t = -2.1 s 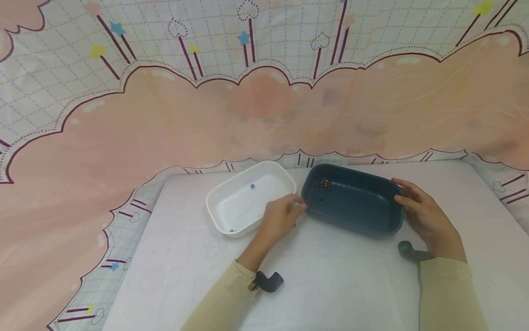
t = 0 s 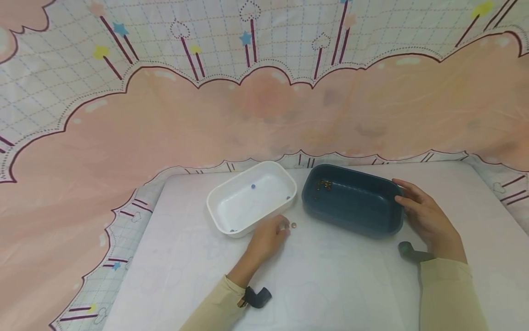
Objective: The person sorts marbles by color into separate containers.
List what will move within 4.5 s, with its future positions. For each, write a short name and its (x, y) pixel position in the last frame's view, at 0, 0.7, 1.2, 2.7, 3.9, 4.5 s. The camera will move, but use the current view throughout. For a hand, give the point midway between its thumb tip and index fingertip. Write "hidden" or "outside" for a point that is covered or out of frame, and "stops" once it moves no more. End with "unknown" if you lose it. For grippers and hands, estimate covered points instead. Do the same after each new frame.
left hand: (284, 226) (283, 229) (284, 229) (295, 214) (310, 199) (313, 195)

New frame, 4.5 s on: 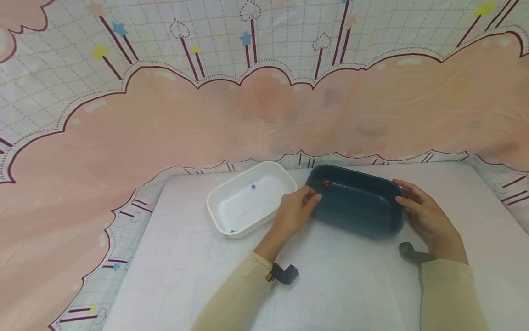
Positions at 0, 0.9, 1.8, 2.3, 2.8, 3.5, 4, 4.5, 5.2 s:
left hand: (313, 196) (310, 193) (297, 207) (294, 218) (291, 222) stops

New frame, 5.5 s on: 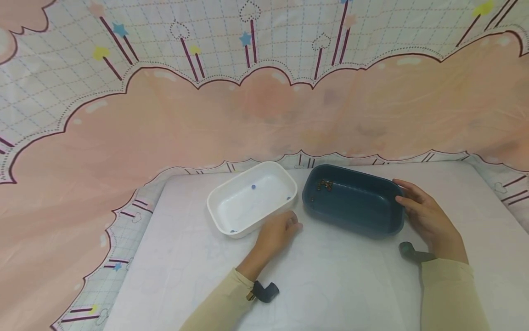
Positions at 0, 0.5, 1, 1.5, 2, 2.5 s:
left hand: (294, 224) (297, 219) (303, 208) (309, 201) (312, 199) (313, 197)

